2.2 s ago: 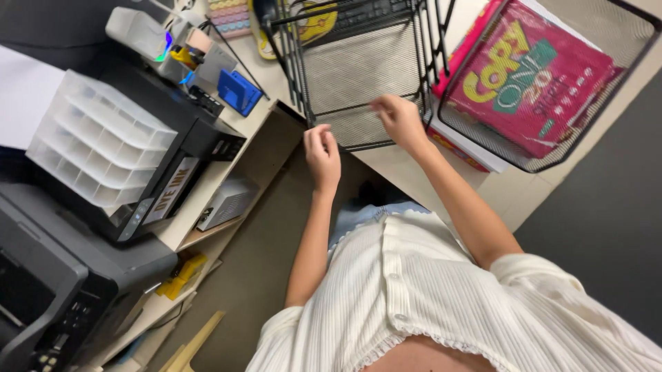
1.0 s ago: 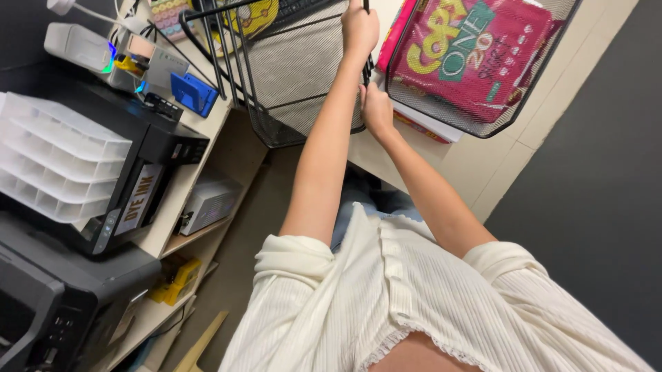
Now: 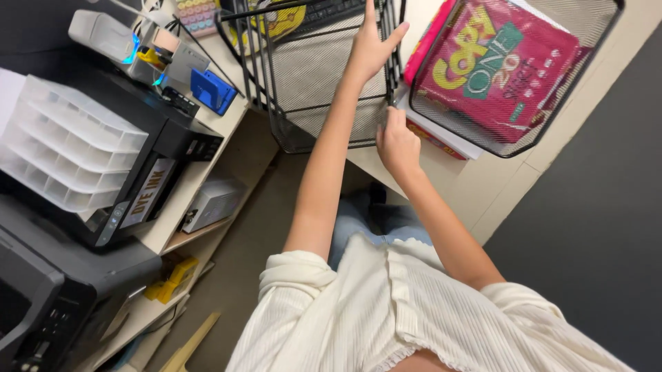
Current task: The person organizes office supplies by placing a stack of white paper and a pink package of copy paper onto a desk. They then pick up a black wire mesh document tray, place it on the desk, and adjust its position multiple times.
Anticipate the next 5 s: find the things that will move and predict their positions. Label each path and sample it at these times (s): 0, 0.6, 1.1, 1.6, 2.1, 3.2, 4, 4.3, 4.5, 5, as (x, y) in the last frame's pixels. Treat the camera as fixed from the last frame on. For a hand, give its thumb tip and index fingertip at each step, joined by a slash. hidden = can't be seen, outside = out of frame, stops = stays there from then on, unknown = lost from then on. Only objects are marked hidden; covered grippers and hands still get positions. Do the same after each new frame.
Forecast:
black metal tray rack: (316, 50) (325, 65) (328, 61) (330, 57) (328, 56) (327, 53) (324, 54) (315, 58) (323, 50) (319, 43)
left hand: (403, 28)/outside (255, 126)/(246, 109) (272, 68)/(264, 55) (264, 59)/(265, 52) (262, 60)/(262, 50) (262, 63)/(268, 71) (262, 59)/(260, 67) (277, 133)/(258, 116) (353, 117)/(342, 93) (414, 67)/(386, 29)
right hand: (378, 125)/(390, 109) (262, 141)/(273, 110) (271, 119)/(279, 95) (276, 120)/(283, 100) (277, 122)/(283, 103) (278, 135)/(277, 114) (280, 142)/(287, 120) (384, 122)/(391, 108) (392, 106)/(399, 104) (386, 97)/(384, 102)

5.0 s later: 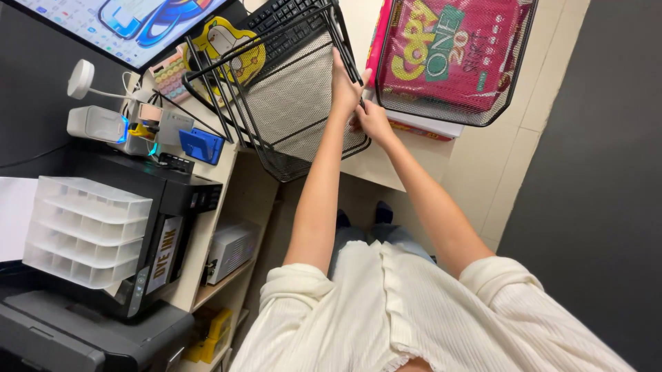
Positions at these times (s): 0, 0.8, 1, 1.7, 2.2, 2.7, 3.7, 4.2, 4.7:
black wire mesh tray: (304, 114) (302, 117) (300, 117) (302, 130) (304, 133) (303, 135) (305, 141) stops
left hand: (372, 69)/(335, 44) (346, 57)/(333, 41) (345, 57)/(336, 42) (346, 58)/(333, 36) (346, 55)/(332, 33) (344, 55)/(327, 29) (342, 55)/(322, 29) (346, 55)/(338, 36) (345, 56)/(329, 34)
right hand: (356, 104)/(356, 109) (355, 103)/(357, 108) (354, 105)/(356, 111) (359, 120)/(362, 126) (362, 126)/(364, 132) (352, 102)/(355, 106) (353, 110)/(359, 117) (352, 104)/(356, 106) (352, 104)/(356, 109)

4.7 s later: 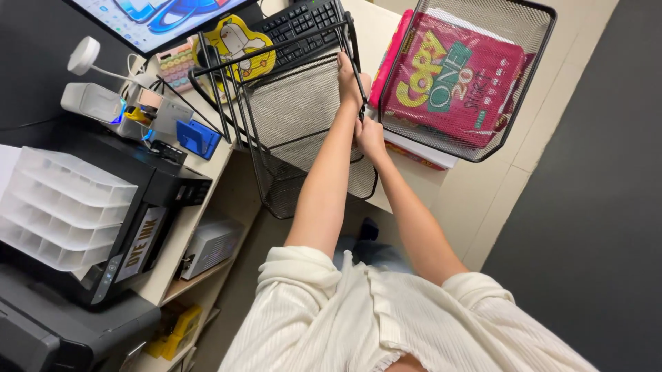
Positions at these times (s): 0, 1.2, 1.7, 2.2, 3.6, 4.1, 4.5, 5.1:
black wire mesh tray: (306, 145) (308, 157) (309, 158) (306, 157) (302, 158) (307, 168) (307, 167) (313, 166)
black metal tray rack: (281, 83) (284, 84) (280, 83) (279, 85) (298, 95) (293, 92) (294, 90) (298, 89)
left hand: (356, 70)/(343, 46) (355, 69)/(348, 61) (359, 69)/(339, 59) (312, 133)/(300, 106) (246, 112)/(241, 102) (235, 112)/(235, 100) (235, 113)/(236, 101) (241, 112)/(240, 98)
right hand: (356, 117)/(359, 122) (357, 127)/(360, 136) (354, 128)/(356, 133) (345, 162)/(348, 139) (253, 171)/(253, 143) (259, 189)/(256, 164) (262, 185)/(245, 153) (263, 186)/(250, 155)

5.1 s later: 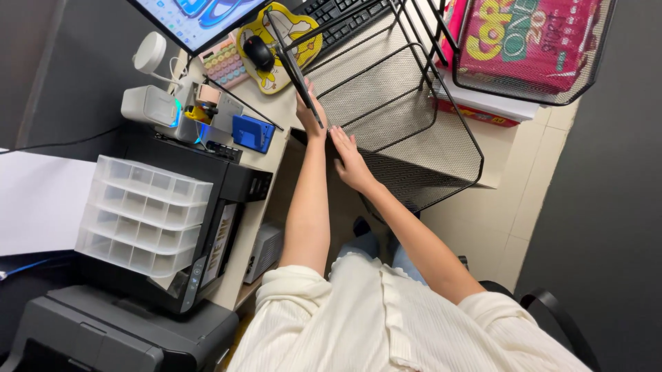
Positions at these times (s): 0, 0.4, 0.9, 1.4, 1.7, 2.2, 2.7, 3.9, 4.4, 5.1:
black wire mesh tray: (397, 130) (396, 136) (396, 133) (397, 138) (396, 141) (391, 141) (387, 141) (396, 154) (402, 166) (491, 150)
left hand: (308, 91)/(303, 79) (327, 117)/(304, 114) (344, 126)/(335, 121) (341, 133)/(321, 121) (338, 136)/(317, 123) (333, 139)/(312, 123) (329, 134)/(315, 126) (334, 142)/(317, 126) (344, 158)/(321, 139) (413, 133)/(403, 114)
right hand: (344, 160)/(332, 129) (441, 87)/(443, 74) (433, 70)/(438, 67) (431, 76)/(437, 59) (432, 81)/(436, 56) (426, 83)/(425, 65) (423, 74)/(425, 63) (432, 86)/(431, 60) (439, 105)/(446, 75) (571, 146)/(561, 127)

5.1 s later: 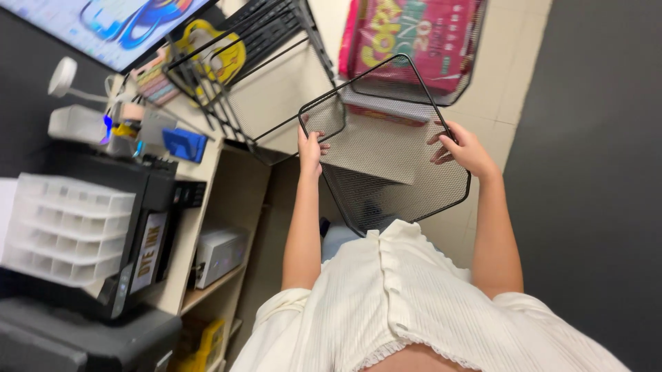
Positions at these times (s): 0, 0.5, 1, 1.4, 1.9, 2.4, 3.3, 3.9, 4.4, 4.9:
black wire mesh tray: (385, 145) (441, 66) (425, 24) (425, 26) (392, 66) stops
black metal tray rack: (264, 83) (264, 83) (264, 83) (264, 83) (264, 83) (260, 90) (257, 93) (263, 95) stops
black wire mesh tray: (284, 103) (284, 103) (284, 103) (284, 103) (284, 103) (275, 106) (273, 113) stops
left hand: (316, 133)/(308, 116) (372, 100)/(368, 84) (366, 61)/(356, 41) (379, 71)/(363, 42) (312, 130)/(316, 123) (247, 151)/(230, 145) (234, 145)/(226, 141) (242, 147)/(234, 144) (241, 149)/(234, 146) (241, 152)/(238, 148)
right hand: (439, 138)/(433, 121) (500, 93)/(498, 82) (485, 34)/(498, 17) (476, 41)/(494, 17) (383, 98)/(378, 86) (319, 114)/(332, 98) (318, 107)/(330, 99) (319, 115)/(329, 110) (316, 118)/(323, 113) (316, 122)/(325, 105)

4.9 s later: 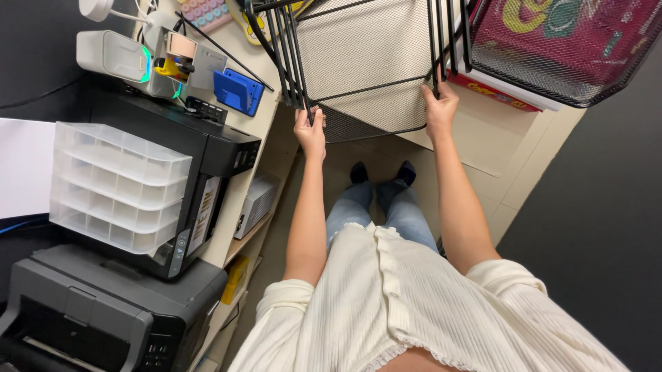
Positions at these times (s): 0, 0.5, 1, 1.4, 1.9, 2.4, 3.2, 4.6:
black metal tray rack: (362, 46) (359, 45) (361, 45) (357, 43) (361, 44) (363, 41) (373, 30) (370, 21)
black wire mesh tray: (366, 68) (366, 68) (366, 70) (364, 67) (365, 69) (364, 66) (374, 54) (376, 53)
left hand: (320, 110)/(317, 105) (318, 110)/(308, 98) (321, 112)/(307, 97) (318, 107)/(313, 104) (318, 110)/(312, 101) (316, 94)/(296, 78) (322, 67)/(306, 50) (314, 60)/(306, 47)
right hand: (421, 86)/(436, 64) (421, 85)/(433, 63) (422, 86)/(430, 67) (426, 78)/(423, 76) (424, 85)/(429, 71) (329, 136)/(338, 100) (332, 123)/(326, 82) (346, 117)/(342, 85)

